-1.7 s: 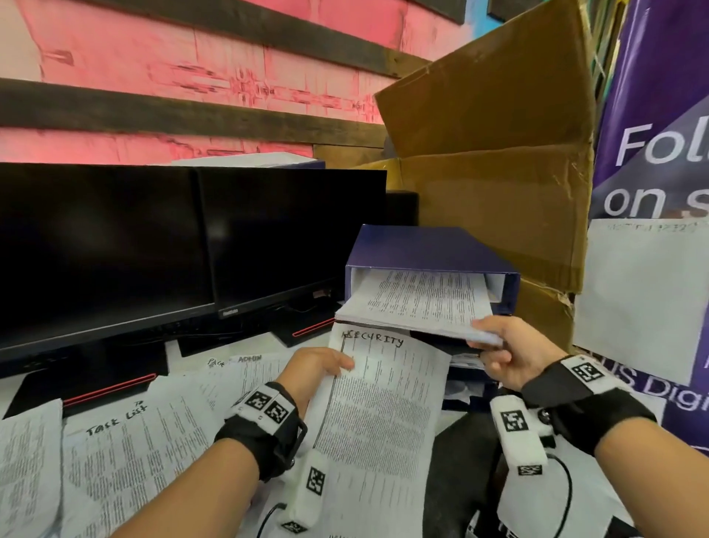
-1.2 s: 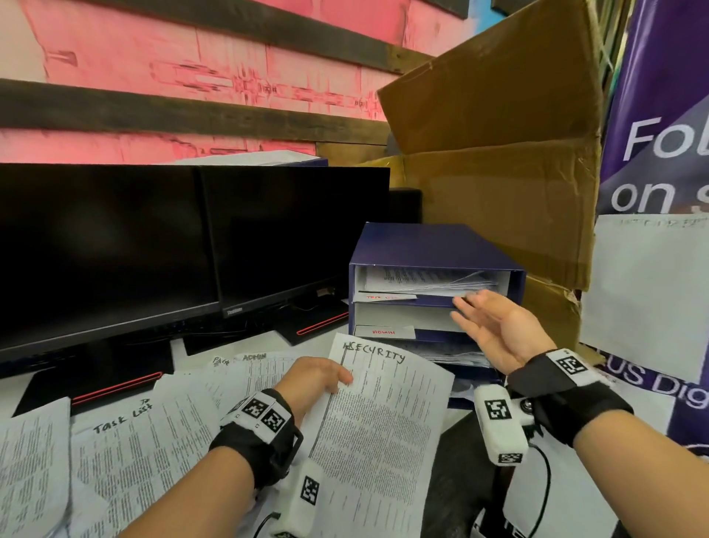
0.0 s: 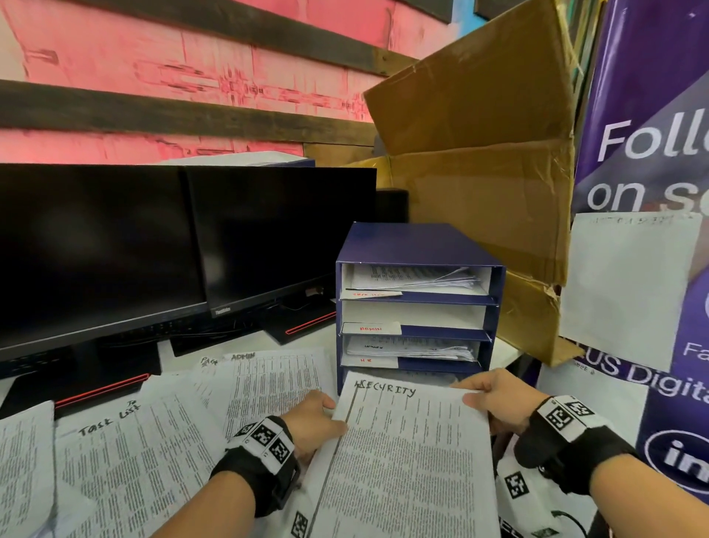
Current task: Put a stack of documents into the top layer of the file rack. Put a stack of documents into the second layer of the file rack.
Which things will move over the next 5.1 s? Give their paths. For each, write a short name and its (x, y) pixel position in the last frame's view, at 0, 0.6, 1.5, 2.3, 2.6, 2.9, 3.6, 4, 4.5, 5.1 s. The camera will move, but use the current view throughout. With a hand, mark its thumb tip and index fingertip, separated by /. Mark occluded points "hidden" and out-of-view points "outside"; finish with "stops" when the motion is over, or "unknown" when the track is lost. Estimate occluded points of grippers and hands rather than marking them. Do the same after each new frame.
paper stack headed SECURITY: (408, 466) (426, 463) (460, 432) (418, 445) (414, 457) (414, 430) (408, 391) (402, 378) stops
paper stack headed Task List: (138, 471) (138, 471) (138, 471) (138, 471) (138, 471) (138, 471) (138, 471) (138, 471) (138, 471) (183, 468)
paper stack headed ADMIN: (271, 390) (271, 390) (271, 390) (271, 390) (271, 390) (271, 390) (271, 390) (271, 390) (271, 390) (275, 406)
left hand: (346, 426)/(338, 411) (356, 430)/(354, 433) (382, 425)/(400, 403) (352, 422)/(344, 422) (349, 424)/(339, 425) (353, 404)/(351, 412) (356, 413)/(360, 411) (359, 392)/(353, 388) (216, 441)/(194, 445) (176, 446)/(151, 439)
right hand: (466, 398)/(451, 399) (480, 394)/(472, 391) (488, 351)/(473, 343) (467, 417)/(455, 404) (470, 434)/(454, 426) (474, 400)/(460, 391) (456, 381)/(449, 381) (431, 399)/(427, 379) (318, 416)/(312, 422) (289, 419)/(301, 403)

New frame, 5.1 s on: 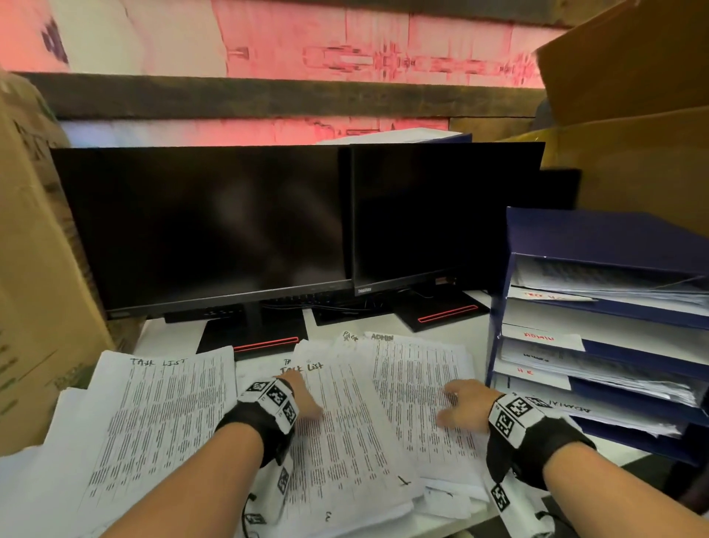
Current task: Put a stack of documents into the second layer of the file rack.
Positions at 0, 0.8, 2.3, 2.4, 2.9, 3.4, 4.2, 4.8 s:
paper stack headed Task List: (338, 438) (335, 424) (354, 382) (358, 382) (387, 365) (418, 352) (517, 442) (602, 500)
paper stack headed ADMIN: (421, 399) (418, 411) (434, 354) (438, 353) (473, 340) (523, 300) (546, 318) (680, 429)
left hand: (327, 413)/(305, 399) (342, 402)/(329, 360) (351, 313)/(350, 294) (355, 308)/(351, 296) (377, 273)/(353, 225) (354, 284)/(349, 275) (449, 334)/(454, 324) (572, 402)/(569, 398)
right hand: (433, 416)/(443, 401) (393, 385)/(406, 341) (414, 286)/(413, 291) (416, 286)/(410, 290) (440, 278)/(455, 287) (504, 249)/(497, 255) (614, 350)/(599, 330) outside

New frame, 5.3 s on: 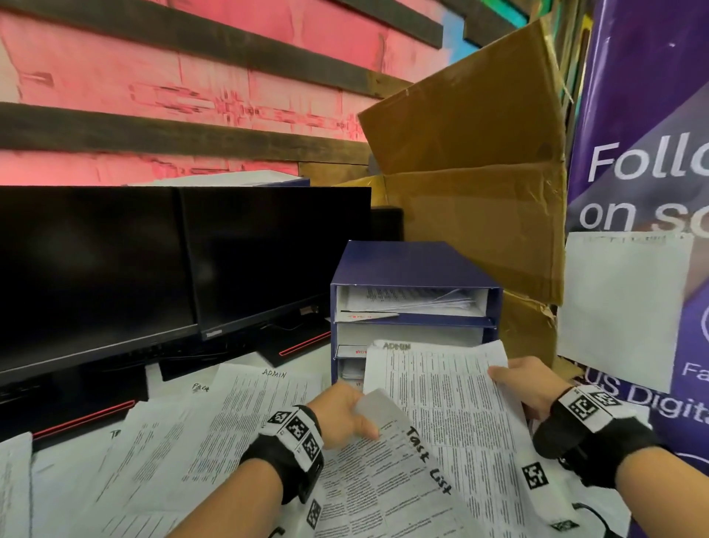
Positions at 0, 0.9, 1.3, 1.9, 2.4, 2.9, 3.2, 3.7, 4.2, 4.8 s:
paper stack headed Task List: (382, 488) (375, 465) (365, 459) (359, 477) (374, 485) (401, 438) (429, 437) (481, 450) (492, 469) (467, 444)
paper stack headed ADMIN: (454, 427) (427, 372) (416, 355) (398, 339) (410, 336) stops
left hand: (380, 433)/(381, 423) (351, 399)/(354, 394) (340, 388)/(341, 381) (325, 409)/(334, 401) (346, 418)/(353, 409) (338, 393)/(350, 389) (370, 385)/(370, 378) (364, 427)/(363, 391) (334, 402)/(352, 398) (355, 348)/(364, 313)
right hand: (488, 370)/(490, 384) (460, 350)/(455, 357) (465, 363)/(464, 364) (452, 354)/(448, 339) (421, 444)/(423, 449) (452, 375)/(457, 366) (468, 393)/(457, 384) (520, 405)/(508, 399) (521, 417)/(513, 415) (499, 389)/(488, 386)

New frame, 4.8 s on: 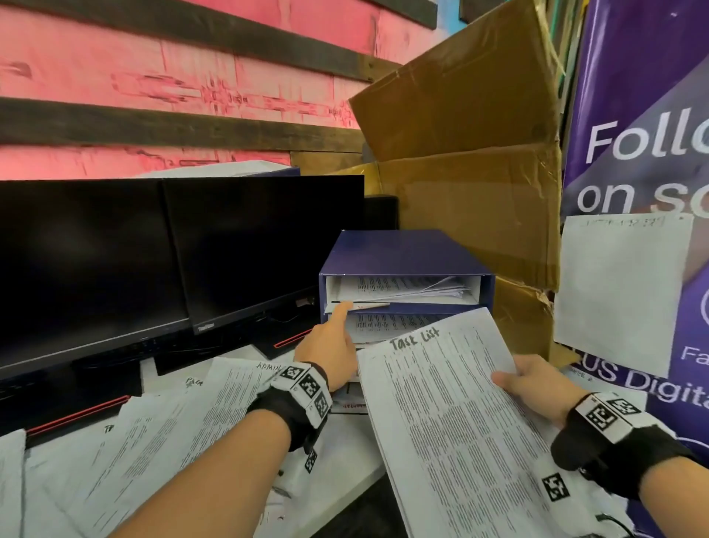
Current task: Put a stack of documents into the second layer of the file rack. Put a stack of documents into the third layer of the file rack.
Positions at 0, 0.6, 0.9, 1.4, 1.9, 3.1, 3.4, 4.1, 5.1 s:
paper stack headed Task List: (460, 433) (472, 430) (478, 454) (468, 463) (464, 476) (408, 313) (403, 291) (412, 287) (412, 287)
second paper stack headed ADMIN: (222, 405) (222, 405) (222, 405) (222, 405) (222, 405) (222, 405) (222, 405) (222, 405) (170, 411)
left hand: (345, 339)/(354, 303) (358, 346)/(384, 301) (324, 351)/(346, 350) (341, 366)/(362, 336) (329, 380)/(345, 383) (348, 291)/(357, 312) (349, 303)/(351, 300) (205, 429)/(197, 429) (194, 448)/(187, 434)
right hand: (492, 377)/(481, 374) (503, 371)/(493, 372) (503, 402)/(494, 400) (492, 408)/(483, 414) (490, 423)/(481, 427) (468, 320)/(460, 323) (455, 287)/(455, 285) (329, 387)/(324, 387) (280, 411)/(282, 397)

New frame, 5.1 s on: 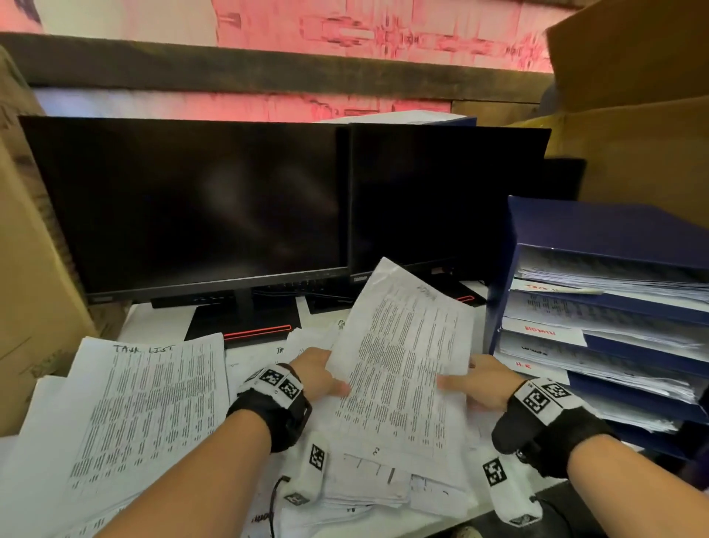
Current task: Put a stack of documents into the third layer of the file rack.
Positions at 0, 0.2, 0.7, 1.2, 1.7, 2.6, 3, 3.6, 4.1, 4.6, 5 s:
second paper stack headed ADMIN: (399, 366) (409, 389) (424, 410) (469, 417) (498, 436) (539, 428) (555, 428) (596, 476) outside outside outside
thick paper stack marked Page 6: (338, 460) (338, 460) (336, 383) (345, 381) (360, 363) (352, 420) (356, 423) (389, 497) (585, 534) (532, 499) (528, 476)
left hand: (355, 391)/(345, 375) (344, 349)/(335, 367) (332, 374)/(318, 359) (315, 353)/(310, 344) (314, 338)/(310, 332) (398, 502)/(402, 472) (385, 424)/(416, 440) (412, 401)/(422, 401) (462, 297)/(463, 308) (425, 325)/(434, 332) (425, 297)/(433, 307)
right hand: (438, 381)/(436, 366) (453, 374)/(448, 369) (475, 399)/(472, 395) (511, 388)/(501, 379) (519, 380)/(507, 376) (569, 351)/(561, 343) (583, 357)/(571, 348) (618, 390)/(608, 386) outside/(697, 417) outside outside

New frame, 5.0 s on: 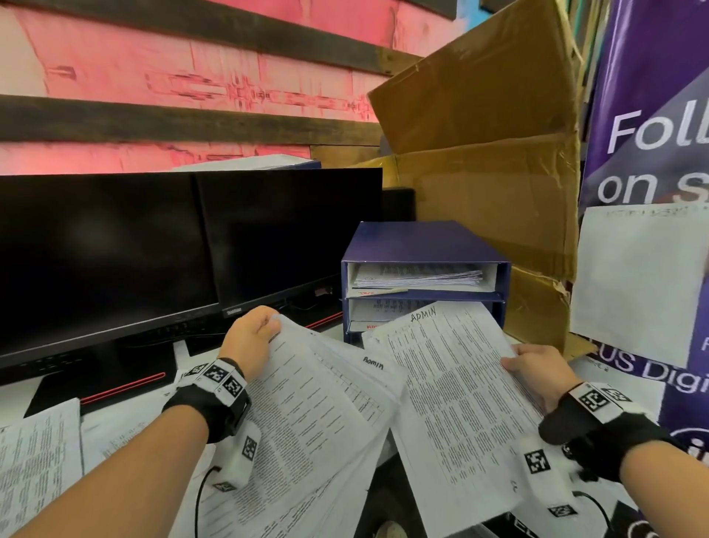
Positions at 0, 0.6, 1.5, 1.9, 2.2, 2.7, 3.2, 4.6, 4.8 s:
second paper stack headed ADMIN: (454, 405) (417, 345) (418, 338) (409, 330) (410, 319) (410, 313) stops
thick paper stack marked Page 6: (305, 427) (267, 402) (274, 403) (271, 408) (277, 405) (273, 405) (255, 318) (259, 346) (256, 347)
left hand: (275, 316)/(283, 323) (222, 291)/(236, 297) (241, 297)/(250, 304) (238, 299)/(247, 305) (249, 295)/(257, 302) (242, 297)/(249, 303) (159, 221)/(175, 225) (188, 284)/(177, 285) (208, 328)/(198, 315)
right hand: (505, 364)/(495, 362) (454, 343)/(471, 339) (464, 332)/(471, 334) (455, 335)/(459, 341) (456, 315)/(456, 325) (408, 332)/(410, 336) (298, 309)/(334, 266) (303, 321)/(311, 292) (301, 328)/(309, 301)

